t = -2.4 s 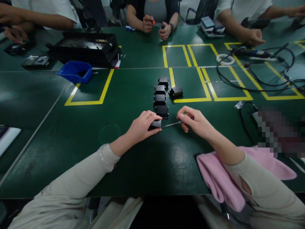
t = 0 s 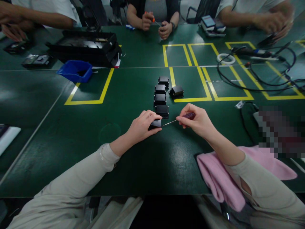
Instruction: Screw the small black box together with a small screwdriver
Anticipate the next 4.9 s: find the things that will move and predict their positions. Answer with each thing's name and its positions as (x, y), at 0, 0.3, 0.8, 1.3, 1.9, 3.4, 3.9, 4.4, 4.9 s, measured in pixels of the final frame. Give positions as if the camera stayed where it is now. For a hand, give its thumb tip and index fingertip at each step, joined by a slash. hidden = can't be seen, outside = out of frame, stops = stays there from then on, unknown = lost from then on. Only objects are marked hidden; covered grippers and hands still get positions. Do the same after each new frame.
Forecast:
right hand: (173, 119)/(182, 118) (177, 115)/(181, 117) (177, 116)/(181, 114) (176, 117)/(181, 114) (177, 114)/(181, 116) (177, 118)/(180, 116) stops

